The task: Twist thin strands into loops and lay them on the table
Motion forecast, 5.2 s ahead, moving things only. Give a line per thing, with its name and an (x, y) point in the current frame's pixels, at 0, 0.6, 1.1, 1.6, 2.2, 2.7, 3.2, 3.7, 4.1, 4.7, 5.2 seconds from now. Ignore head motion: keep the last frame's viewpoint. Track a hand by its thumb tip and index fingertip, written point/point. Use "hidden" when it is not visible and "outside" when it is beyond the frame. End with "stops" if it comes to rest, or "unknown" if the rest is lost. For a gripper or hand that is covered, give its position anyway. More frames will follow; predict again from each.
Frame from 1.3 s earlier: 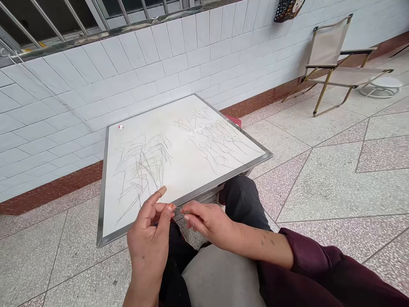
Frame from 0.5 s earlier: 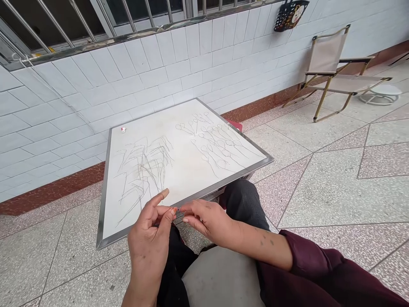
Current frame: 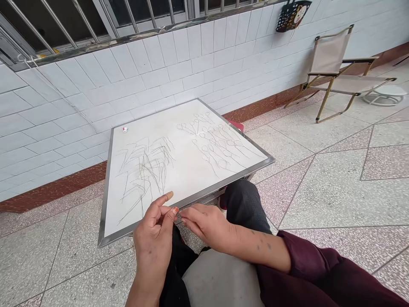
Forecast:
thin wire strand: (180, 212) (180, 214) (182, 211) (177, 208) (178, 203) (177, 205) (184, 206) (181, 208) (176, 208) (176, 211) (174, 215)
left hand: (174, 207)/(171, 195) (175, 210)/(173, 197) (176, 206)/(174, 194) (166, 197)/(164, 187) (169, 194)/(168, 186) (166, 195)/(166, 186) (134, 195)/(124, 181) (181, 203)/(180, 192) (161, 198)/(163, 193) (156, 199)/(159, 193) (156, 201)/(160, 196)
right hand: (185, 219)/(181, 221) (181, 220)/(180, 226) (186, 217)/(186, 225) (185, 215)/(185, 222) (184, 207)/(182, 208) (186, 210)/(183, 213) (189, 204)/(187, 211) (186, 209)/(186, 217) (187, 218)/(182, 219) (189, 214)/(186, 217) (189, 225)/(185, 230)

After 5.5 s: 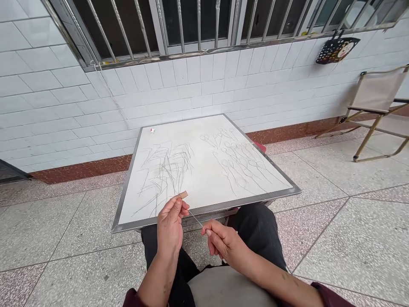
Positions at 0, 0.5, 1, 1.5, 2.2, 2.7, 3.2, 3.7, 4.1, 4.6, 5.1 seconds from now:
thin wire strand: (196, 219) (196, 225) (200, 217) (212, 203) (229, 192) (226, 191) (233, 185) (230, 191) (209, 198) (210, 194) (212, 192)
left hand: (182, 199)/(184, 197) (186, 201)/(193, 204) (211, 217)/(213, 234) (219, 222)/(220, 243) (231, 244)/(234, 261) (237, 271)/(241, 290) (213, 229)/(212, 217) (213, 232)/(211, 216) (183, 195)/(182, 186) (187, 197)/(185, 187) (184, 196)/(179, 183)
right hand: (205, 231)/(203, 238) (216, 237)/(212, 238) (200, 209)/(196, 212) (212, 197)/(208, 200) (224, 183)/(220, 185) (225, 181)/(221, 183) (230, 177)/(227, 179) (223, 183)/(219, 186) (209, 196)/(205, 200) (212, 195)/(207, 196) (213, 193)/(210, 196)

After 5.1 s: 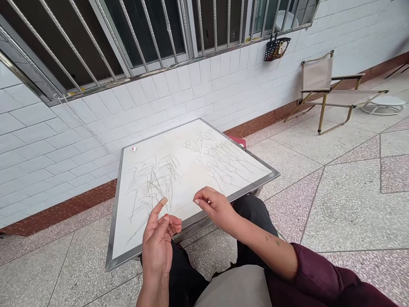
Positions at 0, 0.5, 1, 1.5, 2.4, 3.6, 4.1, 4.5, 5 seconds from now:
thin wire strand: (194, 201) (195, 180) (182, 175) stops
left hand: (169, 213)/(164, 199) (159, 223)/(160, 217) (119, 233)/(119, 228) (120, 233)/(119, 227) (184, 216)/(186, 213) stops
right hand: (198, 200)/(196, 205) (194, 179)/(192, 180) (180, 171)/(179, 172) (179, 171)/(177, 173) (211, 183)/(210, 182) (220, 181)/(219, 181) (219, 181)/(218, 182) (220, 181)/(218, 180) (222, 179)/(221, 178)

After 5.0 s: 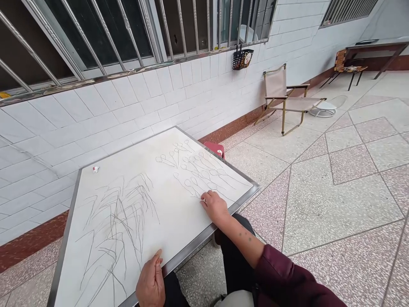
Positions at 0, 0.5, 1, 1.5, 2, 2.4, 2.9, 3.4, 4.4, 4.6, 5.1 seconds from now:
thin wire strand: (197, 195) (195, 196) (178, 228) (172, 263) (172, 280) (172, 293) (177, 300) (178, 306) (183, 276) (176, 297) (172, 305)
left hand: (157, 264)/(161, 253) (158, 264)/(161, 254) (159, 251)/(156, 239) (167, 267)/(159, 250) (165, 289)/(160, 265) (170, 300)/(163, 268) outside/(172, 273) outside/(173, 279) outside/(137, 304) outside/(141, 284) outside/(156, 271)
right hand: (203, 202)/(202, 201) (202, 202)/(200, 204) (184, 235)/(186, 239) (175, 274)/(178, 270) (173, 276)/(170, 270) (174, 280)/(168, 277) (173, 291)/(178, 294) (177, 306)/(178, 302) (182, 269)/(183, 275) (178, 283)/(178, 289) (174, 294)/(175, 296)

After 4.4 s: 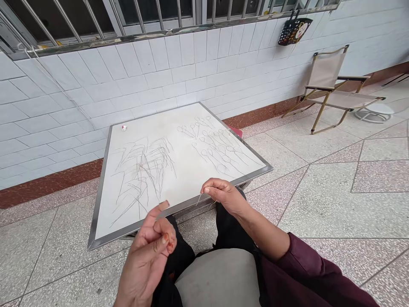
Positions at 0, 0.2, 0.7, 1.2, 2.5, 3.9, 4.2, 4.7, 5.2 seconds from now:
thin wire strand: (200, 196) (194, 205) (191, 208) (188, 206) (180, 203) (182, 211) (182, 209) (187, 201) (187, 199)
left hand: (173, 229)/(167, 202) (173, 213)/(169, 195) (188, 212)/(180, 189) (185, 216)/(178, 192) (161, 212)/(160, 189) (175, 215)/(173, 194) (172, 216)/(170, 193) (172, 206)/(166, 186) (184, 197)/(179, 181)
right hand: (200, 191)/(199, 196) (197, 197)/(196, 202) (193, 203)/(192, 206) (191, 201)/(189, 205) (190, 197)/(189, 202) (185, 211)/(183, 207) (187, 207)/(186, 202) (192, 195)/(191, 197) (189, 202)/(186, 200)

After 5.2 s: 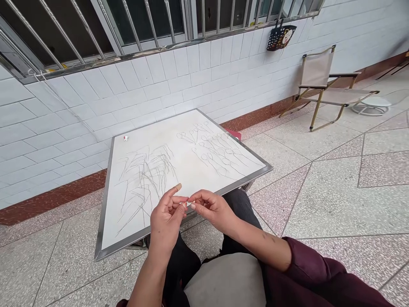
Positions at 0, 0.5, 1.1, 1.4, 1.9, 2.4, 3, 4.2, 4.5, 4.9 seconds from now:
left hand: (186, 201)/(181, 185) (185, 205)/(188, 190) (185, 205)/(188, 187) (186, 203)/(189, 186) (190, 202)/(192, 186) (186, 198)/(184, 182) (190, 201)/(184, 186) (187, 204)/(186, 188) (186, 201)/(187, 188) (181, 198)/(178, 182)
right hand: (191, 206)/(188, 203) (197, 204)/(193, 203) (198, 203)/(195, 203) (198, 203)/(196, 205) (200, 199)/(199, 204) (194, 200)/(193, 202) (194, 202)/(193, 210) (192, 210)/(189, 216) (192, 210)/(188, 215) (192, 215)/(188, 214)

